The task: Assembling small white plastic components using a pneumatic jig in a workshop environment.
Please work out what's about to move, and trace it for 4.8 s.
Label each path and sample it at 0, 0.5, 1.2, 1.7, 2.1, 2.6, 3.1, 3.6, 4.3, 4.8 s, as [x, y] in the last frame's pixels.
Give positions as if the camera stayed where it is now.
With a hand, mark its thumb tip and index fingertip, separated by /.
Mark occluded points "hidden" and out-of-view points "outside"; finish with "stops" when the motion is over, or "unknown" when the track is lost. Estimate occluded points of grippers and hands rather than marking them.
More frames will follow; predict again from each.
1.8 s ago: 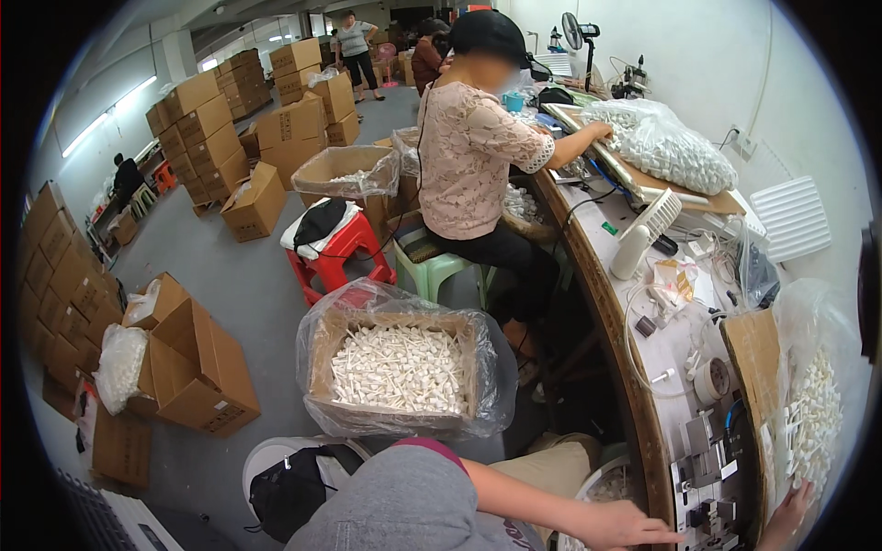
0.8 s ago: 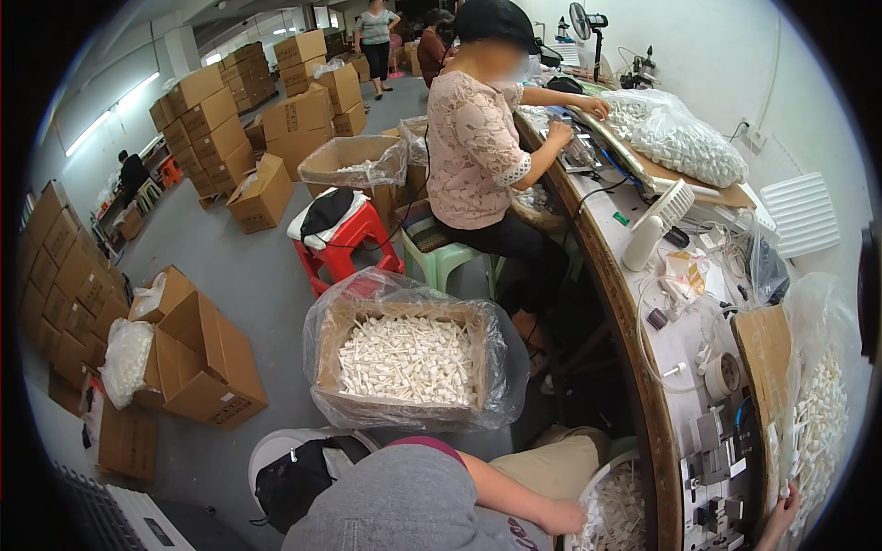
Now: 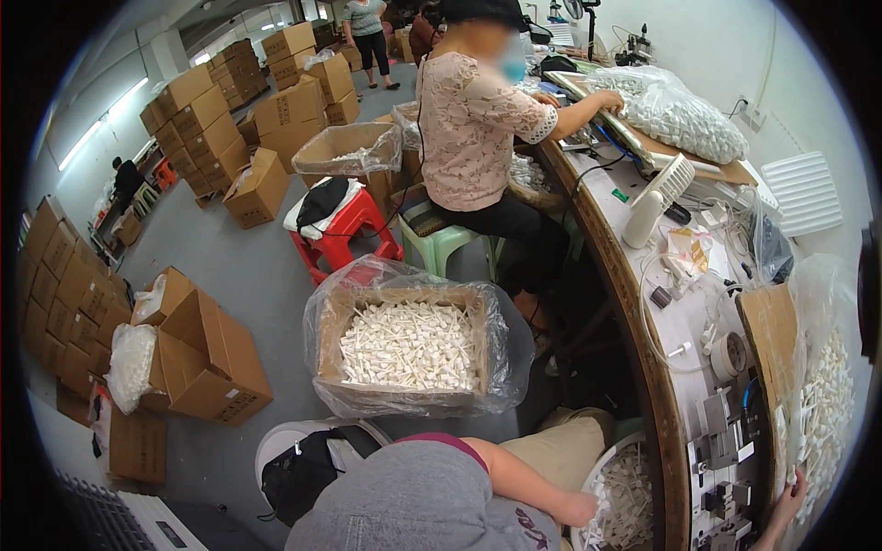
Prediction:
left hand: [571, 522]/[571, 516] [570, 518]/[567, 513] [570, 514]/[570, 511] [569, 513]/[570, 511] [570, 513]/[569, 510] [567, 515]/[565, 511] [563, 515]/[566, 517] [554, 520]/[559, 520] [556, 526]/[558, 520] [552, 532]/[563, 525]
right hand: [793, 487]/[799, 471] [789, 488]/[795, 472] [790, 484]/[796, 469] [789, 487]/[795, 472] [791, 484]/[797, 469] [787, 492]/[793, 476] [783, 488]/[791, 471] [781, 486]/[790, 470] [799, 489]/[801, 482] [802, 495]/[801, 489]

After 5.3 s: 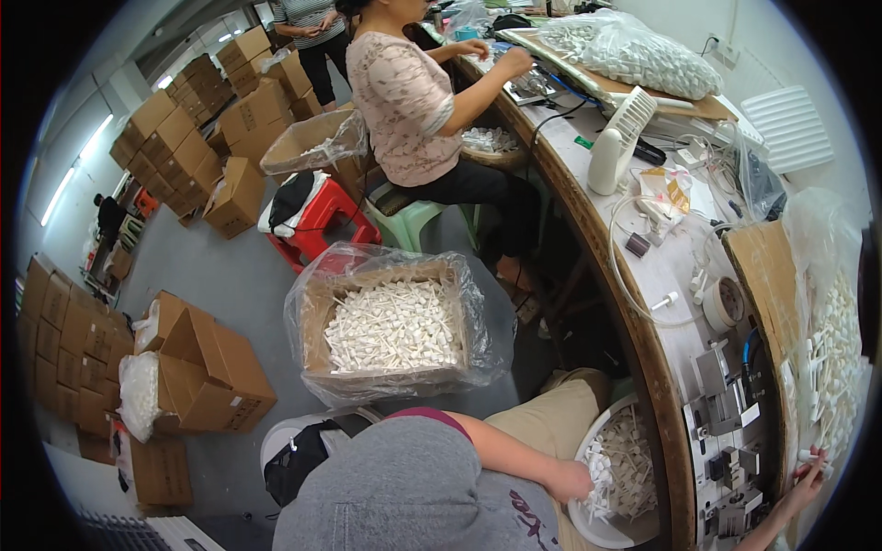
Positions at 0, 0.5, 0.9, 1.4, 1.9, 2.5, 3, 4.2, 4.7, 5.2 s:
white plastic applicator wand: hidden hidden hidden [695, 500] [684, 503] [727, 463] [730, 458] hidden hidden hidden
white plastic applicator wand: hidden hidden hidden hidden hidden [699, 523] [703, 523] [729, 458] [704, 470] hidden
white plastic applicator wand: [813, 463] [819, 466] [758, 500] [722, 516] [709, 532] outside outside [725, 549] [717, 479] [730, 461]
left hand: [559, 501]/[570, 498] [564, 499]/[572, 497] [645, 523]/[685, 488] [656, 524]/[670, 517] [648, 522]/[675, 518] [689, 480]/[707, 475] [693, 477]/[708, 472] [693, 482]/[709, 476] [664, 491]/[683, 485] [582, 515]/[604, 510]
right hand: [821, 458]/[820, 449] [826, 459]/[830, 447] [751, 479]/[743, 489] [715, 493]/[707, 488] [706, 505]/[699, 508] [700, 531]/[706, 530] [713, 534]/[711, 538] outside/[740, 532] [691, 497]/[710, 492] [693, 492]/[707, 484]

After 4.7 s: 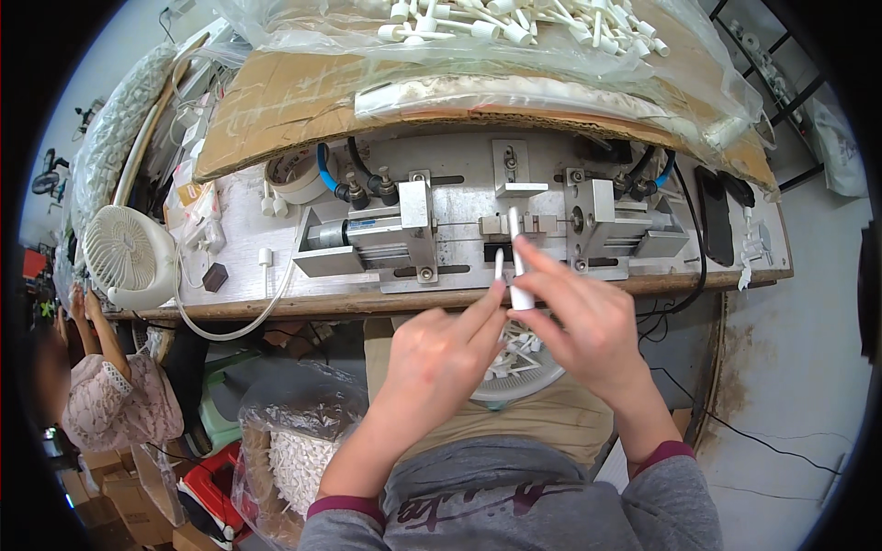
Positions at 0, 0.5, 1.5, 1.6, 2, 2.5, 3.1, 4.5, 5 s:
white plastic applicator wand: [518, 262] [507, 222] hidden hidden hidden hidden hidden hidden hidden
white plastic applicator wand: hidden hidden hidden hidden hidden hidden [615, 38] [518, 252] [504, 231]
white plastic applicator wand: hidden hidden hidden hidden hidden hidden hidden [447, 304] [407, 319]
white plastic applicator wand: hidden hidden hidden hidden hidden hidden hidden [445, 327] [417, 338]
white plastic applicator wand: hidden hidden hidden hidden hidden hidden hidden [450, 351] [424, 364]
left hand: [497, 345]/[500, 318] [506, 409]/[513, 381] [535, 406]/[550, 366] [534, 409]/[550, 367] [525, 410]/[539, 368] [530, 416]/[543, 374] [531, 396]/[542, 350] [455, 303]/[476, 332] [402, 312]/[448, 330]
right hand: [525, 315]/[531, 285] [524, 299]/[521, 277] [520, 36]/[512, 26] [532, 38]/[523, 30] [554, 43]/[547, 38] [592, 37]/[577, 19] [593, 44]/[593, 18] [533, 304]/[528, 279] [529, 297]/[521, 272]

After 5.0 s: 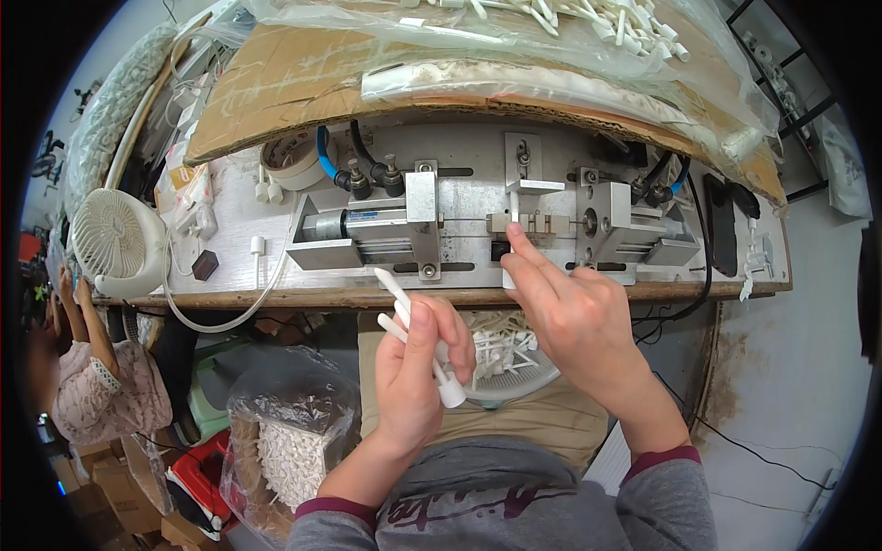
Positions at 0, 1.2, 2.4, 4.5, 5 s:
white plastic applicator wand: [411, 317] [513, 221] hidden hidden hidden
white plastic applicator wand: [420, 337] [429, 340] [514, 222] hidden hidden
white plastic applicator wand: [427, 365] [427, 363] [451, 295] hidden hidden
left hand: [405, 309]/[453, 330] [392, 306]/[453, 325] [467, 365]/[444, 294] [574, 209]/[563, 202] [588, 194]/[578, 186]

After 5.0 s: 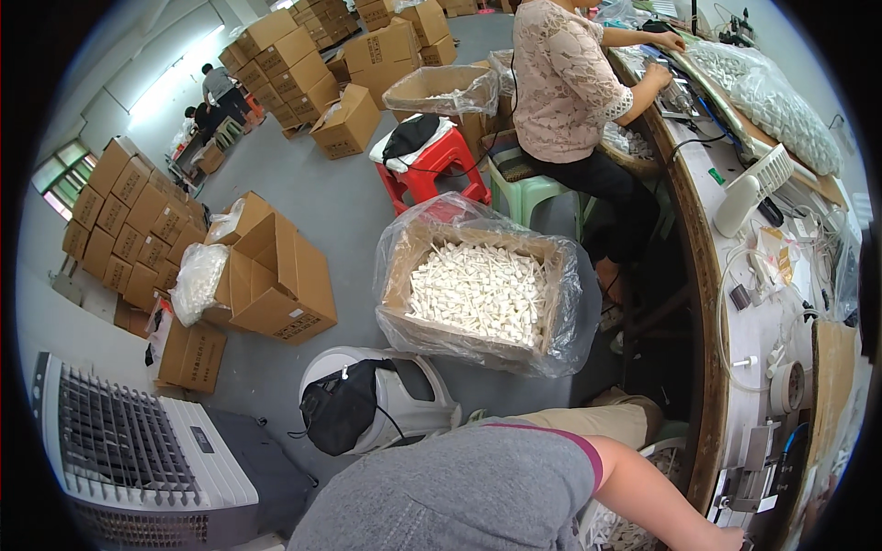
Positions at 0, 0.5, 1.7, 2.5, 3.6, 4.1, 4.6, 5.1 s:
white plastic applicator wand: hidden hidden outside [730, 539] hidden hidden hidden hidden
white plastic applicator wand: hidden hidden outside outside [730, 539] [722, 546] hidden hidden
white plastic applicator wand: hidden hidden outside hidden outside outside [730, 540] [725, 542]
left hand: outside outside outside [694, 546]/[710, 547] [694, 545]/[710, 545] outside [696, 546]/[709, 546] [689, 545]/[701, 547]

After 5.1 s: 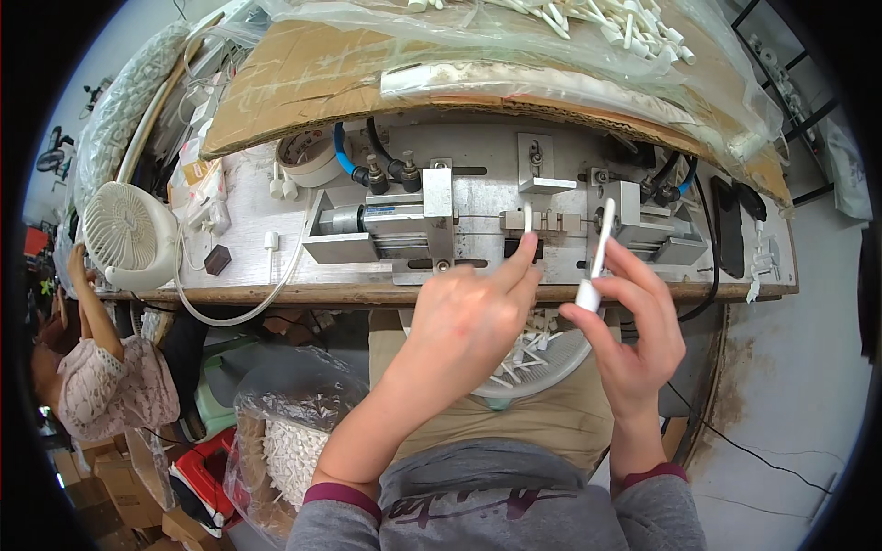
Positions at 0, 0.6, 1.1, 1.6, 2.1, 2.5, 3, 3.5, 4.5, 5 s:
white plastic applicator wand: [598, 258] [522, 236] [508, 289] hidden hidden hidden hidden hidden hidden hidden
white plastic applicator wand: hidden hidden hidden hidden hidden hidden [624, 50] [616, 92] [530, 212] hidden
white plastic applicator wand: hidden hidden hidden hidden hidden hidden [675, 24] [668, 89] [670, 191] [591, 237]
left hand: [517, 309]/[525, 285] [502, 404]/[509, 366] [504, 436]/[513, 375] [509, 434]/[514, 375] [517, 425]/[524, 374] [535, 397]/[543, 345] [632, 83]/[614, 43] [618, 126]/[619, 77] [525, 286]/[531, 262] [550, 262]/[555, 224]
right hand: [564, 311]/[598, 282] [521, 301]/[538, 273] [690, 56]/[672, 27] [591, 65]/[603, 47] [583, 61]/[595, 39] [608, 60]/[610, 36] [659, 41]/[653, 16] [638, 111]/[624, 64] [669, 241]/[672, 193] [584, 290]/[594, 259]

